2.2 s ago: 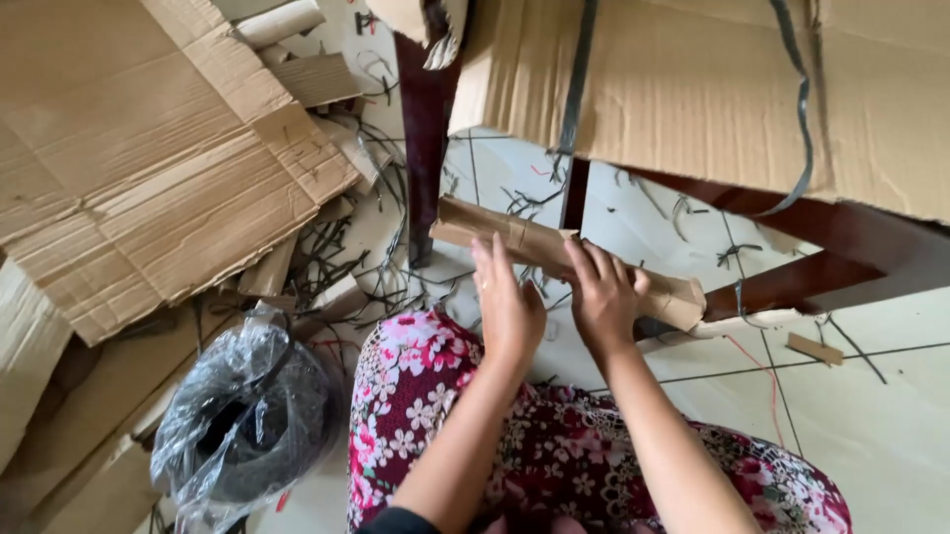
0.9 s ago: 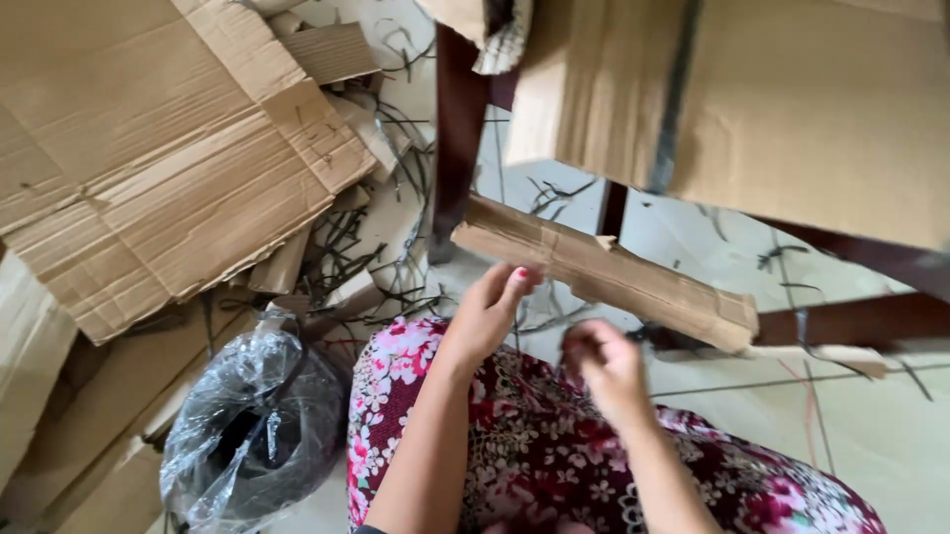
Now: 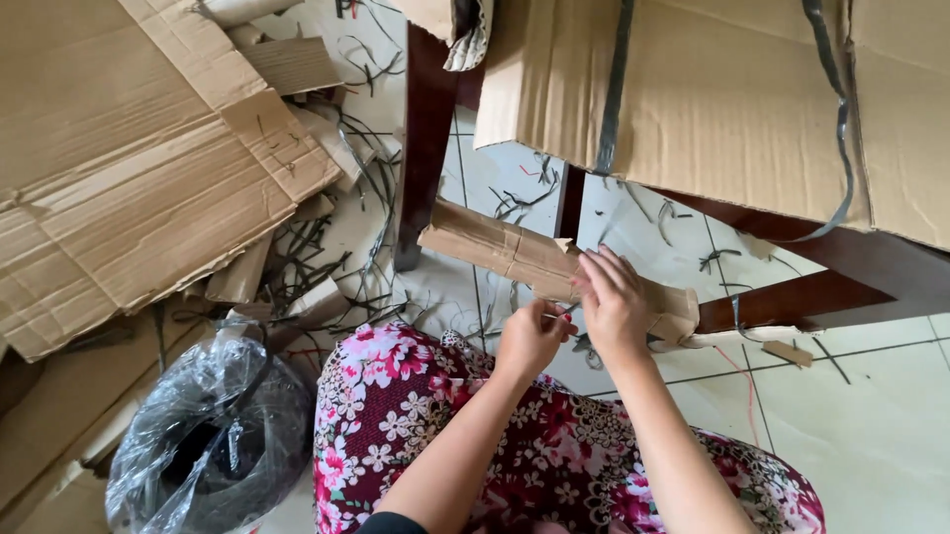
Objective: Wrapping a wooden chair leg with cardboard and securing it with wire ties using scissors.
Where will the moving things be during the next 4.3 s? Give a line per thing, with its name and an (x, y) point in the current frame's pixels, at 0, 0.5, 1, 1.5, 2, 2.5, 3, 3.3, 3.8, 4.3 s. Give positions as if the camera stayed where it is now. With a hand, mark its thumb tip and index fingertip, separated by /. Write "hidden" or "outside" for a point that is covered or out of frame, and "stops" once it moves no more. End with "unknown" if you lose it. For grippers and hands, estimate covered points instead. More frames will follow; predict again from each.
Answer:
black plastic tie strip: (570, 309) (589, 275) (572, 302) (572, 289) (581, 284) (590, 284) (584, 279) (587, 280) (585, 277) (567, 280)
left hand: (565, 321)/(565, 319) (564, 318)/(564, 316) (565, 327)/(565, 323) (553, 325)/(529, 294) (566, 331)/(566, 327) (560, 328)/(567, 322) (555, 305)/(559, 301) (548, 315)/(558, 310) (580, 293)/(583, 277) (570, 290)/(561, 258)
right hand: (572, 275)/(579, 255) (590, 279)/(606, 257) (563, 281)/(584, 248) (554, 285)/(584, 278) (553, 300)/(584, 259) (563, 293)/(581, 256) (589, 289)/(577, 278) (585, 285)/(584, 281) (592, 285)/(586, 284) (585, 290)/(567, 292)

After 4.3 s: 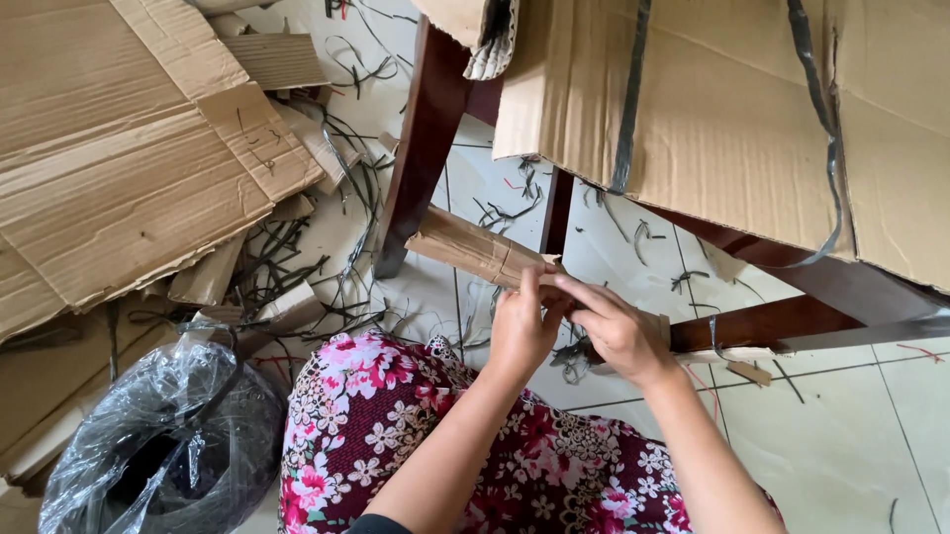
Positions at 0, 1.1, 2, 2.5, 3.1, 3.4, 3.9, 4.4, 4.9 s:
black plastic tie strip: (558, 294) (569, 293) (573, 299) (568, 302) (578, 290) stops
left hand: (560, 303)/(554, 272) (558, 312)/(547, 271) (577, 326)/(566, 310) (560, 311)/(563, 312) (562, 326)/(565, 327) (571, 329)/(573, 322) (568, 332)/(572, 324) (571, 327)/(569, 333) (574, 314)/(576, 305)
right hand: (576, 304)/(559, 305) (593, 285)/(572, 298) (580, 292)/(576, 312) (580, 299)/(570, 300) (590, 274)/(587, 275) (589, 266)/(596, 273) (572, 282)/(576, 277) stops

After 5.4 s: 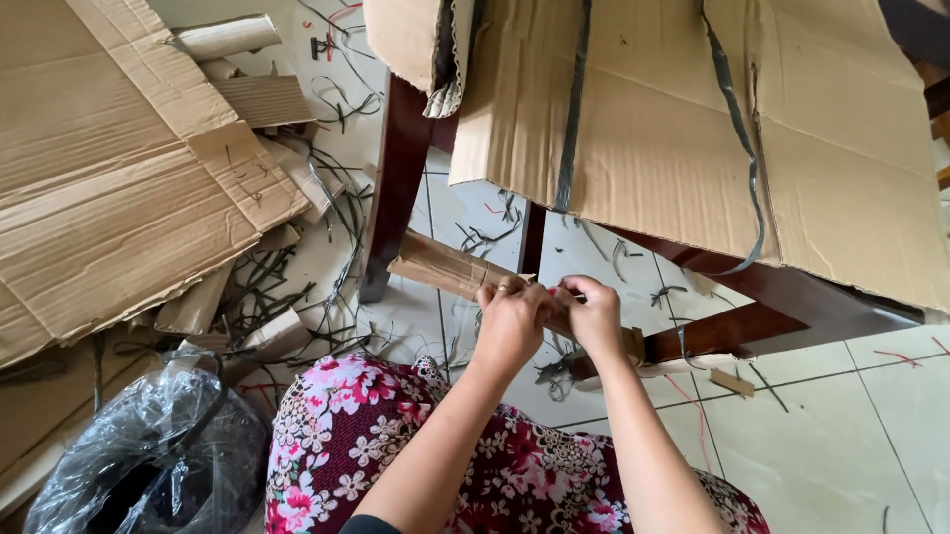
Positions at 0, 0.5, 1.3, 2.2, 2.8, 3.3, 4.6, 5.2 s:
black plastic tie strip: (554, 295) (552, 295) (551, 297) (548, 305) (551, 301) (545, 302) (545, 306) (545, 313)
left hand: (549, 313)/(546, 307) (542, 311)/(545, 304) (543, 317)/(541, 271) (541, 306)/(545, 301) (551, 306)/(546, 301) (544, 307)/(543, 304) (544, 329)/(538, 323) (550, 329)/(557, 327)
right hand: (557, 292)/(557, 290) (565, 300)/(558, 303) (559, 297)/(557, 298) (559, 303)/(551, 307) (554, 304)/(548, 307) (559, 306)/(548, 306) (557, 285)/(558, 287) (587, 378)/(587, 375)

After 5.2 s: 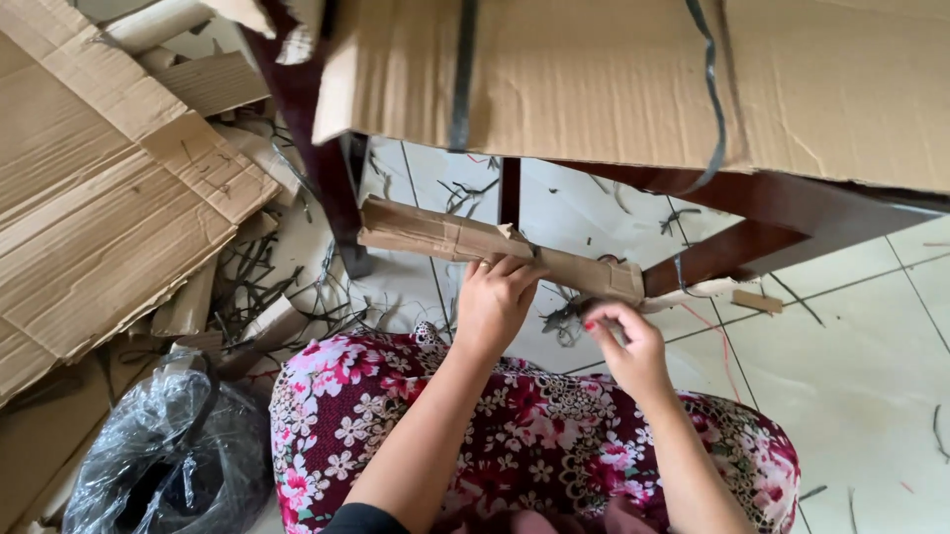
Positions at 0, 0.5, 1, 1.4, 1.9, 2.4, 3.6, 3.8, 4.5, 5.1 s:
black plastic tie strip: (536, 257) (530, 247) (530, 247) (530, 247) (530, 247) (530, 247) (531, 244) (532, 243) (518, 239) (531, 248)
black-handled scissors: hidden hidden (543, 298) (543, 298) (522, 302) (524, 309) (580, 368) (572, 370) (491, 337) (544, 352)
left hand: (534, 275)/(541, 272) (532, 338)/(535, 334) (525, 351)/(525, 342) (505, 365)/(504, 360) (507, 370)/(499, 367) (510, 379)/(505, 376) (531, 258)/(541, 233) (532, 256)/(536, 247) (509, 256)/(510, 251) (495, 306)/(500, 310)
right hand: (584, 320)/(583, 318) (544, 343)/(554, 317) (541, 322)/(530, 305) (533, 338)/(532, 312) (546, 318)/(530, 289) (528, 338)/(552, 330) (613, 427)/(594, 411) (626, 429)/(589, 409) (570, 364)/(541, 365) (576, 376)/(574, 357)

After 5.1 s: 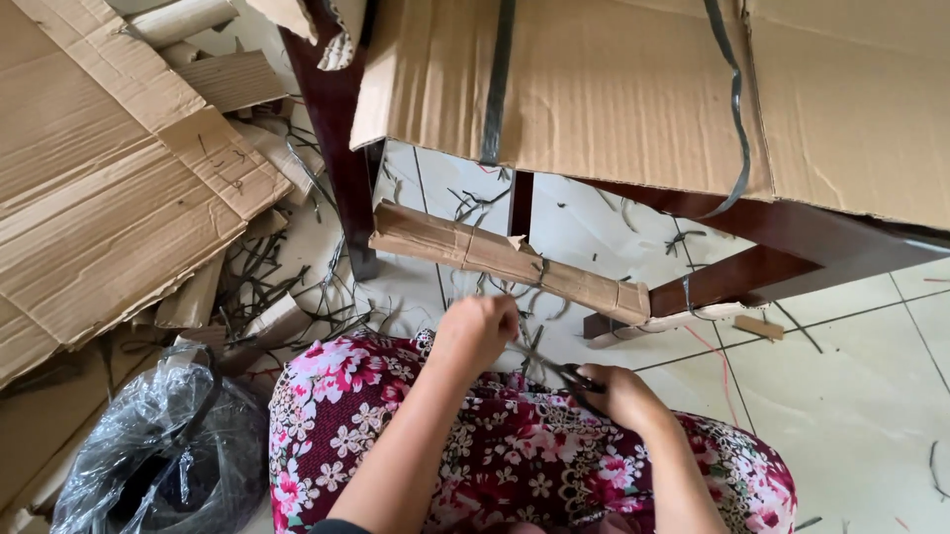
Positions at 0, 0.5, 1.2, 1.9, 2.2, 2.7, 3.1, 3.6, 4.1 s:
black-handled scissors: (561, 372) (511, 391) stops
black plastic tie strip: hidden (524, 352) (512, 340) (569, 320) (567, 336) (584, 327) (565, 338) (557, 317) (576, 340)
left hand: (501, 326)/(507, 329) (504, 411)/(502, 416) (495, 375)/(495, 376) (539, 350)/(545, 351) (525, 359)/(526, 367) (529, 344)/(529, 315) (556, 338)/(561, 334) (548, 322)/(552, 322) (570, 352)/(574, 349)
right hand: (576, 399)/(575, 380) (535, 368)/(531, 361) (514, 338)/(512, 335) (564, 340)/(559, 334) (571, 326)/(563, 330) (566, 336)/(561, 345) (549, 348)/(540, 356) (583, 364)/(577, 354) (593, 325)/(582, 322)

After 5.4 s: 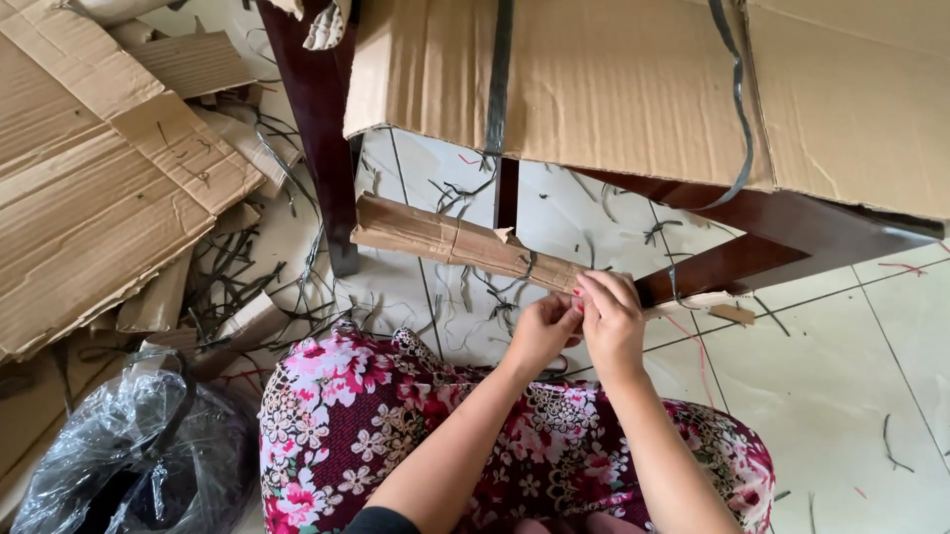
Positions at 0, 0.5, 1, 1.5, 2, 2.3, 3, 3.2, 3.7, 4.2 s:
black plastic tie strip: (577, 297) (575, 261) (573, 317) (565, 303) (571, 295) (576, 308) (593, 311) (599, 310) (612, 289) (605, 286)
left hand: (581, 307)/(581, 312) (584, 303)/(586, 306) (558, 347)/(555, 337) (550, 325)/(535, 303) (561, 310)/(570, 317) (563, 345)/(567, 344) (583, 327)/(585, 330) (590, 328)/(591, 328) (592, 295)/(608, 289) (586, 302)/(581, 240)
right hand: (581, 282)/(573, 274) (577, 290)/(575, 272) (585, 296)/(581, 263) (592, 300)/(591, 292) (584, 299)/(588, 289) (573, 295)/(582, 263) (602, 299)/(592, 289) (605, 297)/(599, 293) (626, 303)/(612, 305) (607, 301)/(601, 307)

